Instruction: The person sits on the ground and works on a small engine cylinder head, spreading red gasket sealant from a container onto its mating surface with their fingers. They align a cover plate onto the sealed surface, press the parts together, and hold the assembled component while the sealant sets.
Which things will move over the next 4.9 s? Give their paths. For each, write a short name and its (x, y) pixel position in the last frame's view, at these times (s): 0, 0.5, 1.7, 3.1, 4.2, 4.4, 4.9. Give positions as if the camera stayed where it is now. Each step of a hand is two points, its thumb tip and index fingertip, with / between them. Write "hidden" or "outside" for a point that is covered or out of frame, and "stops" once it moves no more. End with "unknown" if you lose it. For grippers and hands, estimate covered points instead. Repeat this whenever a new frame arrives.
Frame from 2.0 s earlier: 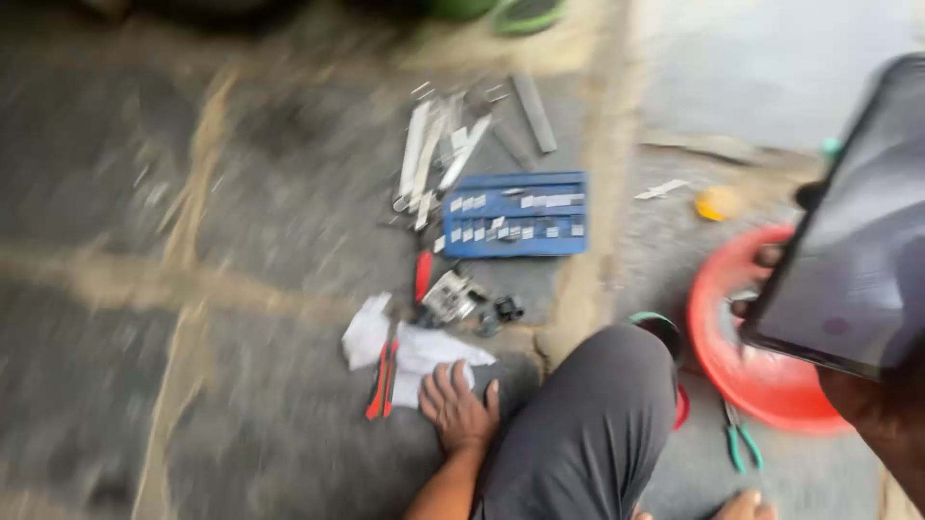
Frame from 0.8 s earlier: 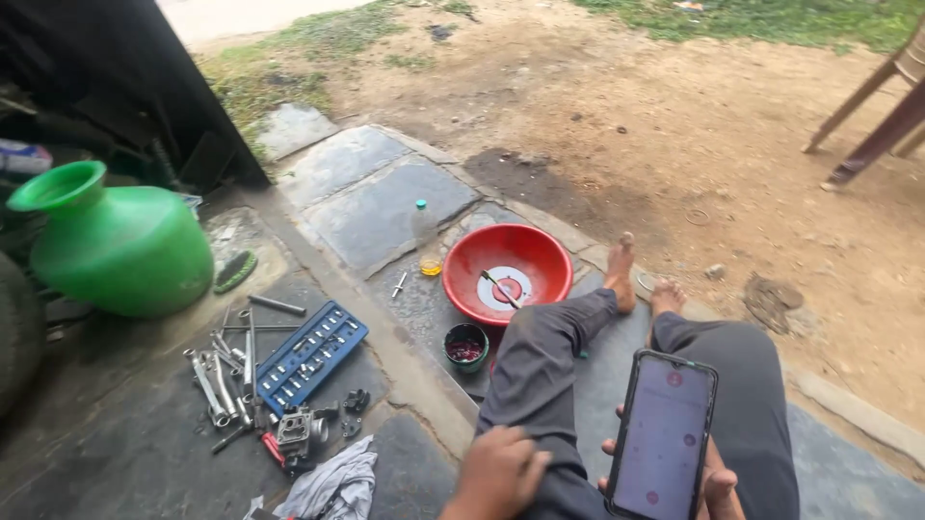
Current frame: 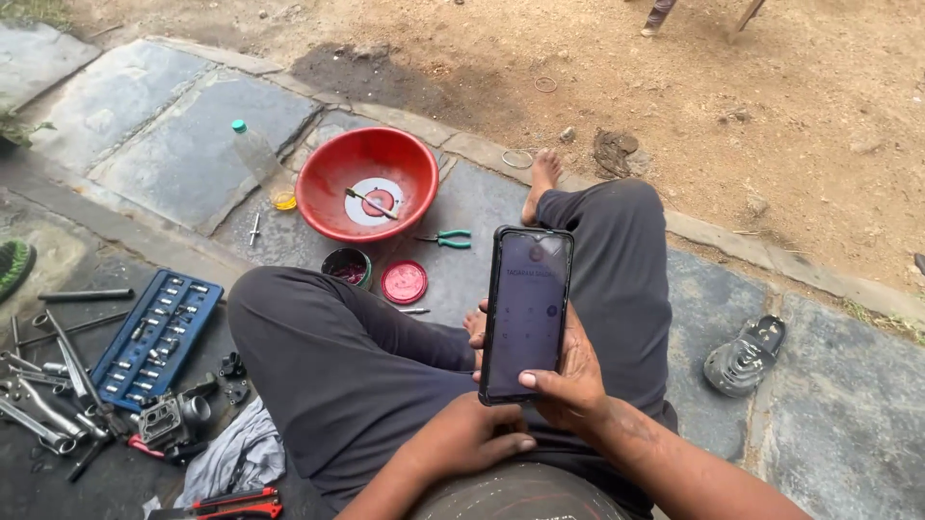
black smartphone: (526, 313) (398, 344) outside outside stops
grey metal engine part: (171, 422) (171, 422) (171, 422) (177, 459) outside (138, 482) (213, 427)
left hand: (529, 448)/(517, 437) (368, 443)/(372, 388) outside (254, 445)/(176, 456) outside (286, 479)/(211, 447) (324, 447)/(269, 395)
right hand: (523, 380)/(514, 287) (428, 412)/(427, 307) outside/(311, 484) (369, 510)/(325, 474) (300, 467)/(293, 473) (302, 389)/(283, 395) (349, 383)/(341, 378)

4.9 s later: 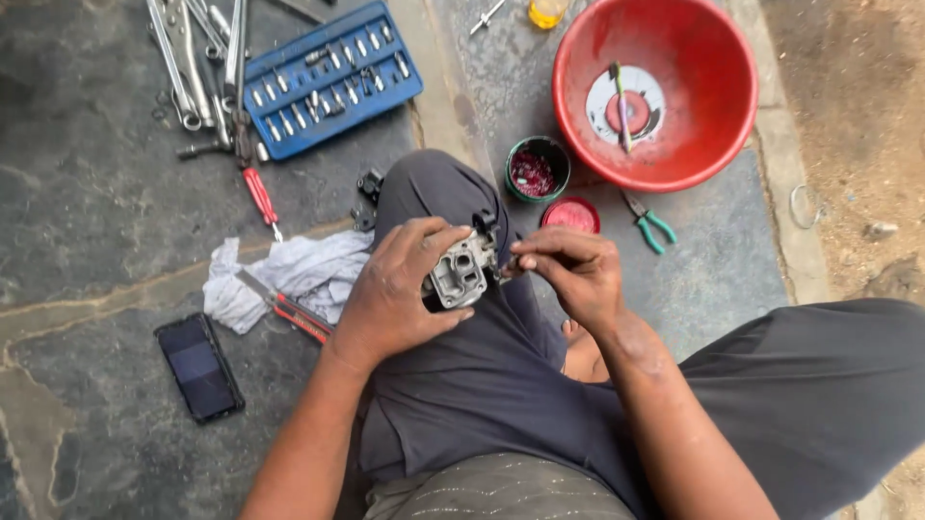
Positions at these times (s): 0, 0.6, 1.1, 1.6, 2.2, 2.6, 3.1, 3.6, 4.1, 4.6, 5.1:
grey metal engine part: (461, 270) (470, 249) (495, 233) (507, 224) (504, 231) (514, 226) (522, 222) (518, 224) (518, 226) (521, 219) (525, 221)
left hand: (462, 312)/(461, 226) (470, 305)/(449, 220) (452, 250)/(455, 225) (452, 238)/(450, 221) (449, 241)/(449, 231) (452, 238)/(457, 230) (468, 247)/(465, 233) (467, 243)/(465, 233) (469, 247)/(466, 227) (449, 244)/(453, 215) (462, 240)/(468, 235)
right hand: (520, 266)/(516, 255) (476, 249)/(475, 235) (465, 242)/(466, 227) (466, 238)/(469, 226) (482, 250)/(478, 236) (490, 249)/(491, 233) (492, 237)/(493, 228) (489, 243)/(492, 218) (475, 265)/(477, 238) (488, 251)/(500, 237) (491, 248)/(494, 233)

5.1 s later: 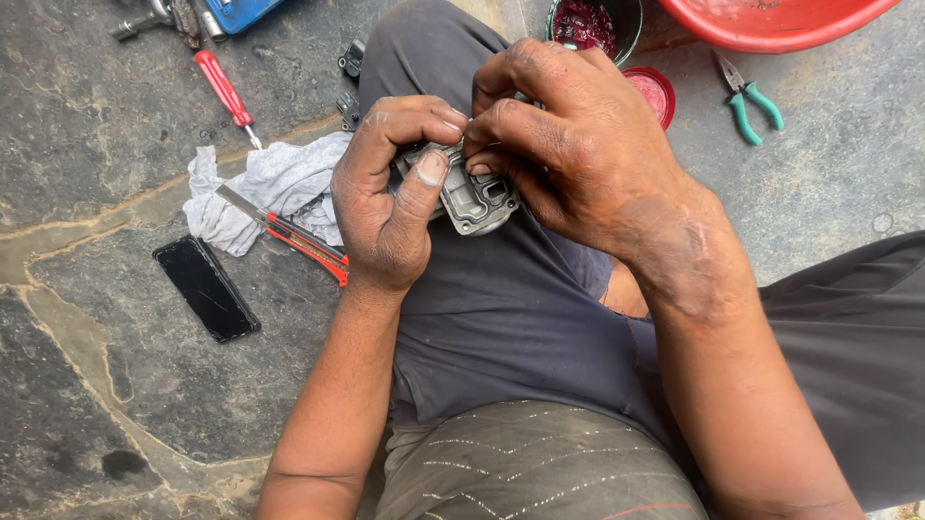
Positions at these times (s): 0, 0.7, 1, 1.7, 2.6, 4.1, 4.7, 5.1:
left hand: (438, 158)/(449, 147) (454, 157)/(459, 150) (450, 146)/(459, 140) (451, 151)/(453, 124) (447, 150)/(449, 132) (465, 161)/(476, 151) stops
right hand: (482, 165)/(481, 146) (490, 165)/(494, 147) (497, 155)/(497, 139) (487, 157)/(493, 142) (506, 152)/(505, 142) (515, 154)/(509, 141) (508, 167)/(503, 144) (513, 162)/(503, 144)

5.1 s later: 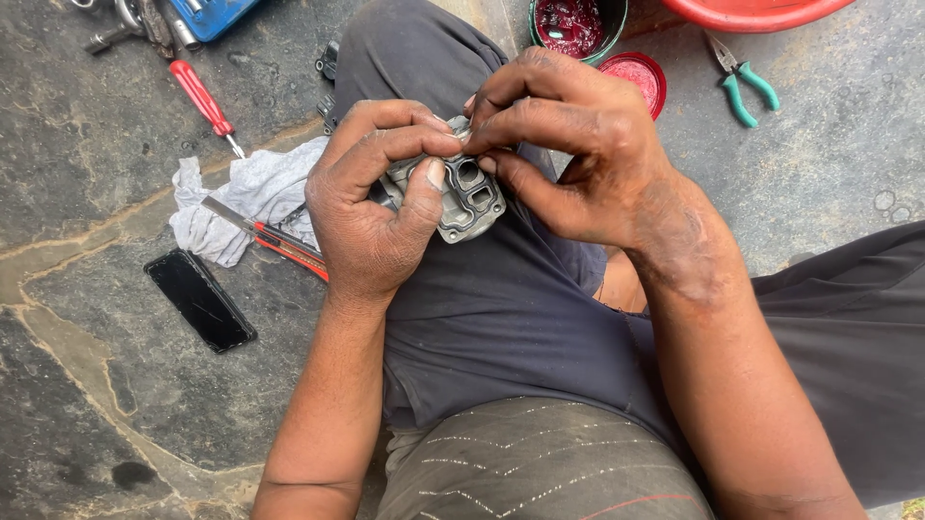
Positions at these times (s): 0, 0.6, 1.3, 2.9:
grey metal engine part: (457, 188) (451, 178) (449, 185) (430, 209)
left hand: (437, 165)/(446, 154) (417, 175)/(431, 132) (455, 199)/(441, 134) (426, 231)/(405, 217)
right hand: (486, 162)/(473, 145) (501, 141)/(478, 89) (468, 175)/(446, 103) (438, 230)/(449, 212)

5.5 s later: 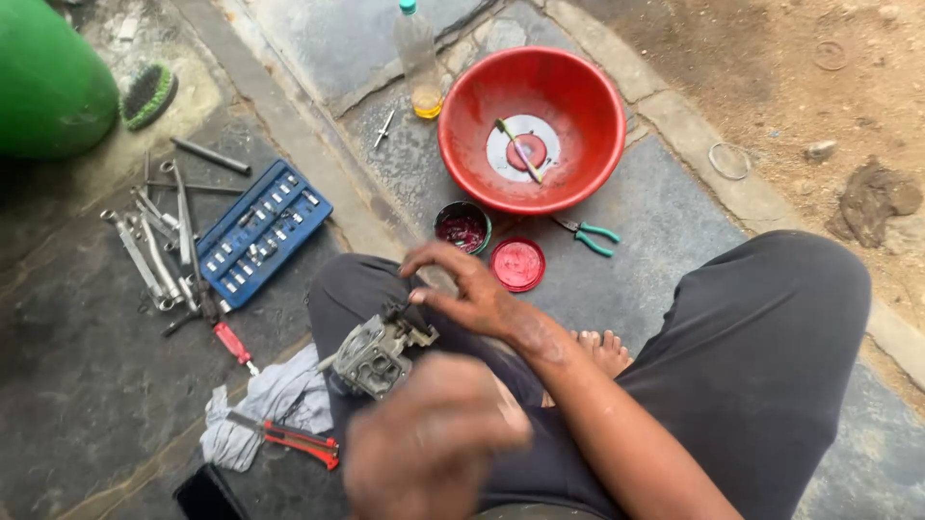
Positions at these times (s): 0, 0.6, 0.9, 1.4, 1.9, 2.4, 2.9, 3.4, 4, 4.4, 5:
grey metal engine part: (376, 358) (383, 364) (382, 359) (376, 355) (382, 356) (382, 355) (383, 355) (381, 355) (384, 353) (388, 349) (391, 348)
left hand: (460, 440)/(463, 434) (379, 361)/(373, 354) (377, 364)/(369, 358) (378, 368)/(375, 364) (380, 373)/(374, 361) (382, 363)/(376, 355) (382, 360)/(373, 353) (382, 359)/(375, 353) (375, 358)/(376, 338) (379, 351)/(376, 341) (377, 349)/(380, 343)
right hand: (414, 308)/(410, 285) (400, 353)/(391, 336) (396, 362)/(382, 351) (398, 366)/(388, 352) (401, 366)/(390, 353) (399, 363)/(391, 355) (399, 364)/(394, 353) (394, 365)/(394, 350) (393, 358)/(396, 346) (409, 354)/(395, 337) (419, 346)/(393, 337)

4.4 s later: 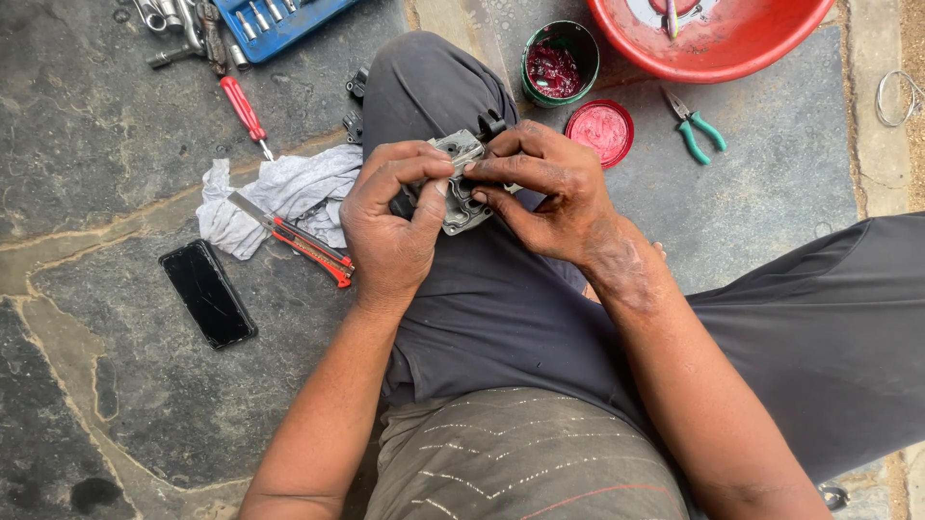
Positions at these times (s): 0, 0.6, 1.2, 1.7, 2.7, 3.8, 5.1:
grey metal engine part: (455, 182) (459, 182) (461, 176) (466, 172) (471, 166) (468, 166) (446, 185)
left hand: (440, 181)/(442, 167) (439, 178)/(449, 171) (457, 168)/(455, 151) (458, 159)/(460, 143) (461, 152)/(470, 137) (461, 147)/(460, 123) (460, 205)/(441, 154)
right hand: (478, 196)/(472, 170) (491, 189)/(469, 169) (482, 208)/(470, 168) (486, 202)/(484, 157) (489, 187)/(488, 155) (492, 189)/(487, 146) (478, 182)/(485, 169)

